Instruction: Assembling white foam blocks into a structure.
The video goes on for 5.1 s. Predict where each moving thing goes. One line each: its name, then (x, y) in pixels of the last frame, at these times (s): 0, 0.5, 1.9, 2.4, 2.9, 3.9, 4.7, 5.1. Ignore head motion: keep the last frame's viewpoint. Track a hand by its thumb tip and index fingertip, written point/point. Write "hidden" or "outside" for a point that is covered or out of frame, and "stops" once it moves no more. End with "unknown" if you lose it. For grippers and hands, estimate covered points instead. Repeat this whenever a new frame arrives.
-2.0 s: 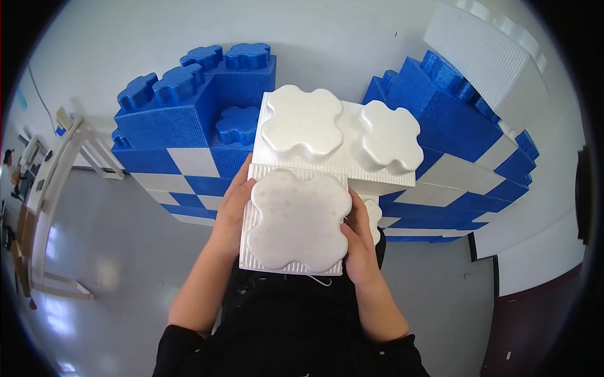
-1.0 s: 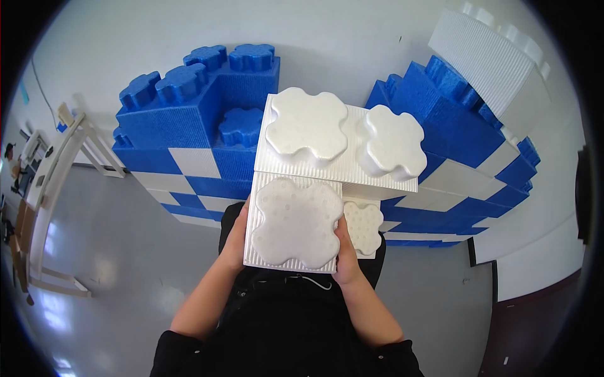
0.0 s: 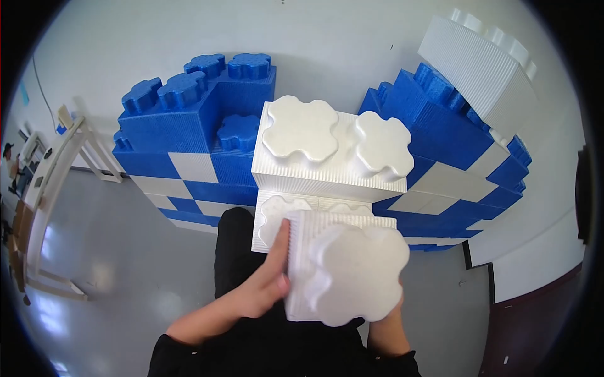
white single-stud foam block: (344, 268) (372, 270) (378, 227) (370, 226) (369, 227) (374, 231) (331, 267) (305, 274)
left hand: (289, 283)/(285, 222) (316, 266)/(312, 241) (365, 278)/(352, 205) (352, 268)/(337, 204) (352, 271)/(327, 210) (358, 280)/(337, 211) (284, 283)/(290, 201) (233, 278)/(261, 244)
right hand: (392, 269)/(371, 244) (438, 282)/(422, 253) (407, 260)/(402, 234) (398, 255)/(393, 233) (393, 258)/(385, 236) (393, 262)/(389, 241) (359, 287)/(368, 257) (340, 304)/(341, 287)

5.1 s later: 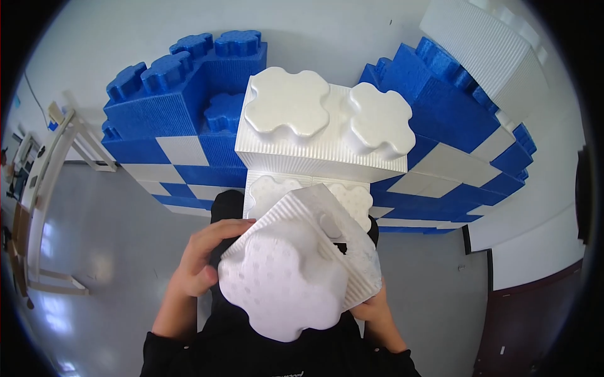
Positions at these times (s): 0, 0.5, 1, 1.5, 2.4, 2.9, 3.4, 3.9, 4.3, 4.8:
white single-stud foam block: (297, 264) (274, 213) (264, 221) (275, 205) (279, 206) (281, 208) (282, 208) (281, 209) (279, 208) (273, 206)
left hand: (216, 273)/(249, 232) (214, 185)/(210, 155) (263, 275)/(238, 205) (280, 251)/(264, 181) (282, 242)/(266, 189) (275, 243)/(259, 203) (277, 243)/(261, 202) (276, 243)/(260, 204) (275, 246)/(257, 203) (221, 222)/(241, 204)
right hand: (336, 294)/(336, 276) (272, 289)/(262, 267) (300, 319)/(285, 298) (294, 253)/(322, 186) (302, 243)/(320, 194) (304, 246)/(324, 196) (306, 246)/(324, 197) (306, 246)/(324, 196) (305, 246)/(322, 197) (319, 213)/(317, 181)

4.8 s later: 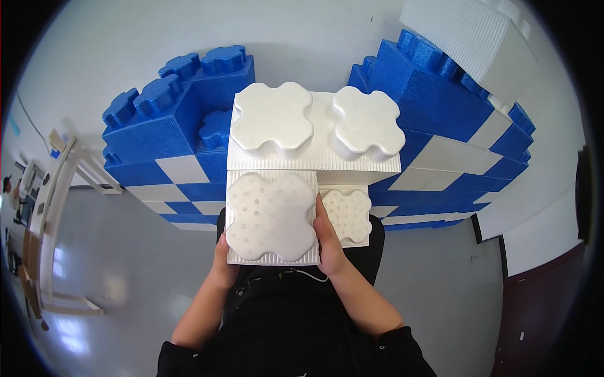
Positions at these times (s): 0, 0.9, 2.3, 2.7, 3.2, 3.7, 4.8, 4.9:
white single-stud foam block: (272, 217) (350, 254) (394, 230) (375, 213) (369, 215) (363, 212) (393, 236) (383, 243)
left hand: (223, 236)/(242, 216) (296, 268)/(286, 214) (364, 251)/(373, 164) (346, 256)/(340, 184) (337, 272)/(336, 194) (331, 267)/(321, 193) (333, 292)/(341, 191) (330, 304)/(338, 206)
right hand: (316, 220)/(314, 188) (406, 287)/(396, 236) (407, 276)/(434, 247) (399, 264)/(420, 224) (375, 266)/(408, 215) (366, 256)/(406, 210) (424, 252)/(406, 219) (417, 251)/(398, 214)

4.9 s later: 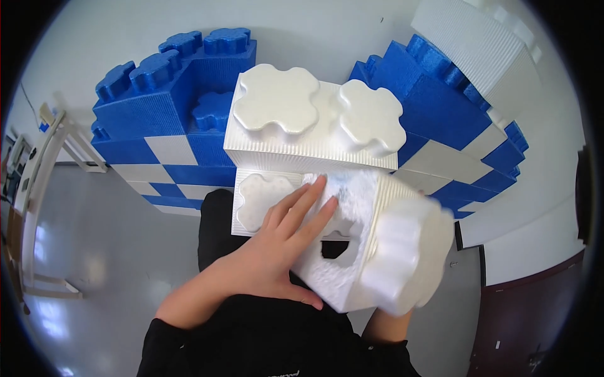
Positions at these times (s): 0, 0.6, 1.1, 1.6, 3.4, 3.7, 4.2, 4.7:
white single-stud foam block: (376, 241) (300, 259) (270, 217) (262, 232) (267, 209) (308, 244) (379, 240) (385, 248)
left hand: (320, 299)/(337, 199) (229, 290)/(248, 217) (245, 276)/(228, 187) (262, 285)/(243, 229) (257, 269)/(216, 191) (270, 302)/(234, 204) (332, 242)/(341, 214) (354, 274)/(387, 204)
right hand: (408, 252)/(390, 213) (328, 332)/(310, 301) (253, 307)/(232, 270) (314, 291)/(324, 246) (319, 235)/(315, 193) (372, 271)/(358, 209) (410, 304)/(421, 257) (391, 283)/(434, 238)

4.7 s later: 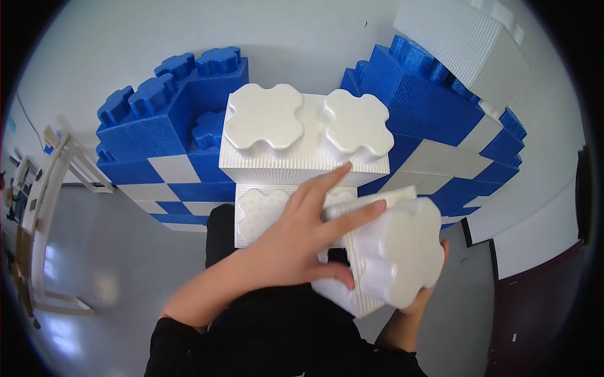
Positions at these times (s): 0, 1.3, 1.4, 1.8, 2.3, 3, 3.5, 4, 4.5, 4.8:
white single-stud foam block: (382, 251) (359, 213) (353, 213) (354, 215) (357, 216) (344, 253) (275, 250) (251, 214) (264, 212) (266, 210)
left hand: (351, 277)/(377, 207) (345, 256)/(365, 204) (340, 255)/(357, 203) (328, 271)/(307, 191) (332, 263)/(315, 194) (288, 257)/(282, 191) (231, 273)/(230, 184) (261, 265)/(240, 200) (260, 251)/(239, 188) (263, 241)/(244, 187)
right hand: (392, 284)/(435, 236) (360, 262)/(391, 216) (356, 262)/(386, 216) (410, 232)/(394, 204) (407, 228)/(382, 208) (397, 286)/(406, 247) (302, 341)/(272, 312) (261, 317)/(239, 292) (282, 261)/(294, 207) (276, 250)/(294, 200)

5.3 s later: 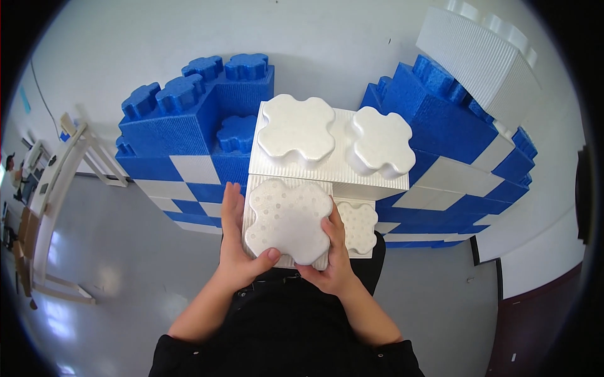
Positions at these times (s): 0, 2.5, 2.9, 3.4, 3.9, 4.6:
white single-stud foam block: (288, 221) (286, 221) (276, 224) (275, 232) (274, 235) (318, 269)
left hand: (275, 247)/(240, 187) (254, 245)/(238, 186) (223, 223)/(245, 212) (216, 234)/(239, 222) (214, 238)/(238, 224) (247, 323)/(266, 234)
right hand: (296, 261)/(320, 217) (461, 293)/(456, 247) (318, 227)/(323, 196) (319, 235)/(327, 198) (319, 240)/(328, 200) (360, 272)/(371, 208)

